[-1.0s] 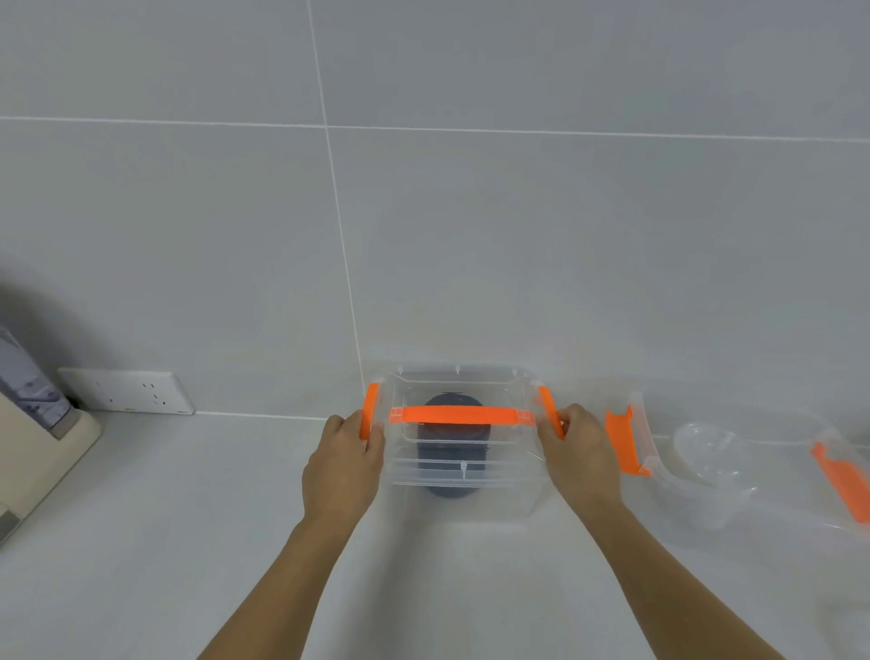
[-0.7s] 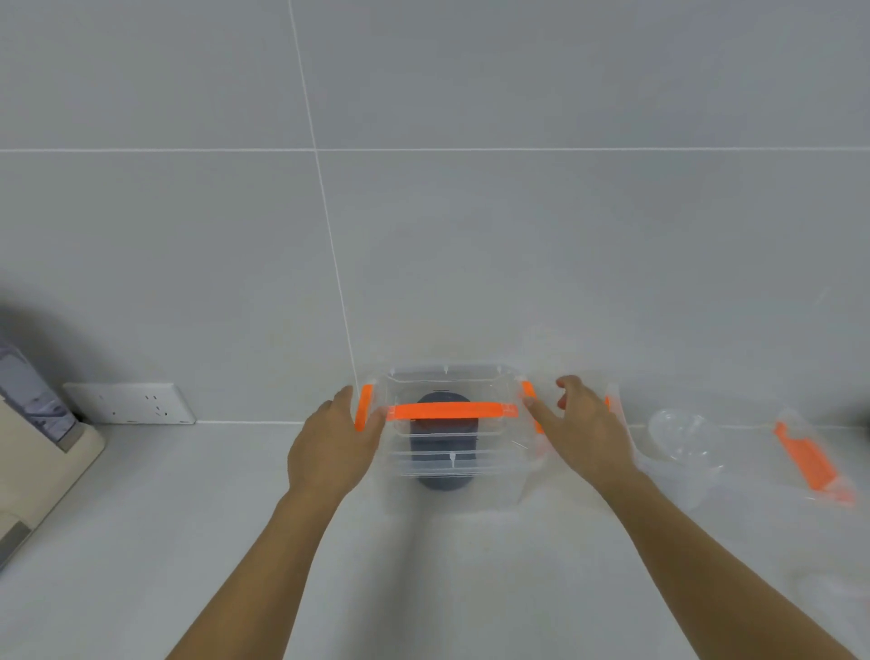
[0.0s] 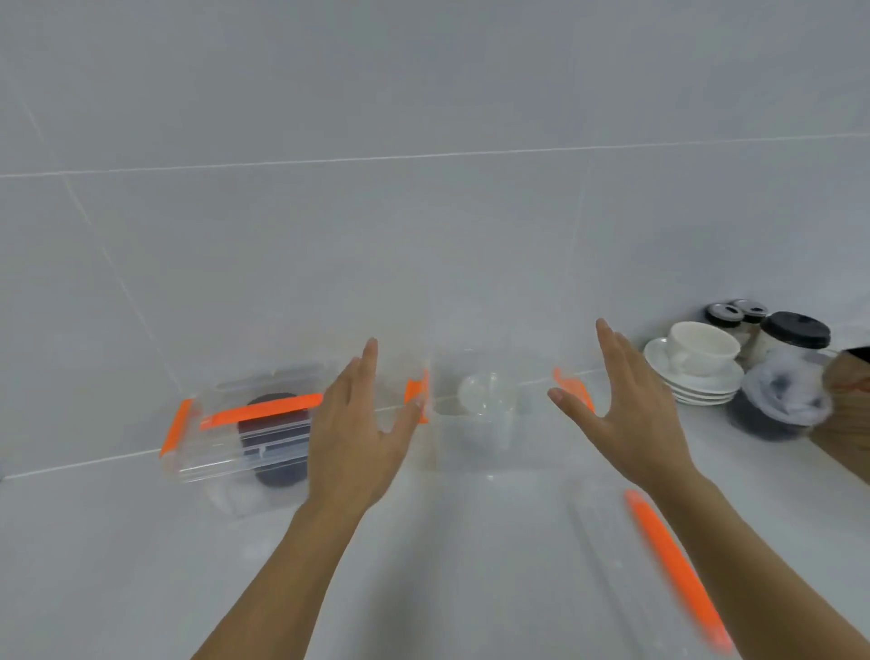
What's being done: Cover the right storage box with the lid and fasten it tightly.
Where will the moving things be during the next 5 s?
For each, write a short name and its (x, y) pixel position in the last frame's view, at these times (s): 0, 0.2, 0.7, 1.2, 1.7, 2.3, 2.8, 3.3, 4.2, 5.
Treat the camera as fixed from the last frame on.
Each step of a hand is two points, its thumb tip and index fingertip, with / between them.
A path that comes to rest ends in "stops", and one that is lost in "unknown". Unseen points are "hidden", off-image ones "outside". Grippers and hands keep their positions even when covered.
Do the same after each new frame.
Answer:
clear plastic lid with orange handle: (669, 569) (669, 569) (669, 569) (652, 579) (637, 519) (531, 421) (512, 362) (493, 375) (498, 384) (497, 385)
left hand: (420, 389)/(371, 330) (527, 418)/(472, 362) (609, 519)/(542, 477) (647, 566)/(615, 568) (626, 514)/(607, 511) (537, 441)/(527, 450) (443, 331)/(438, 333) (425, 366)/(424, 362) (430, 375)/(431, 390) (432, 377)/(413, 380)
right hand: (555, 389)/(598, 316) (645, 415)/(689, 350) (704, 516)/(740, 475) (688, 552)/(703, 512) (698, 469)/(704, 436) (628, 435)/(636, 409) (588, 352)/(592, 335) (565, 347)/(568, 331) (566, 366)/(573, 369) (559, 361)/(575, 350)

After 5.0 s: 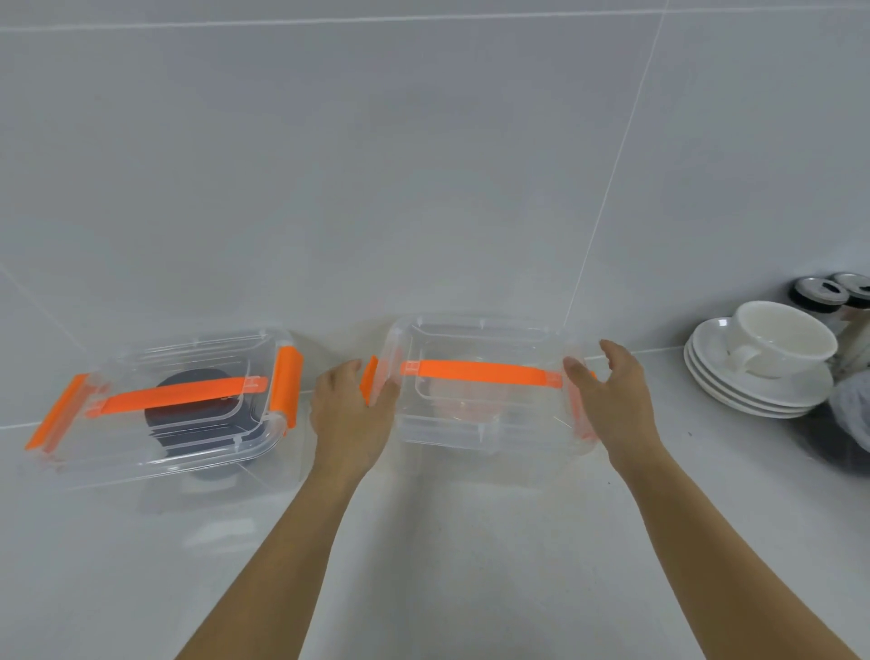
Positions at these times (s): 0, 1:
left hand: (392, 366)/(373, 364) (381, 377)/(374, 393)
right hand: (569, 356)/(596, 338) (573, 372)/(577, 391)

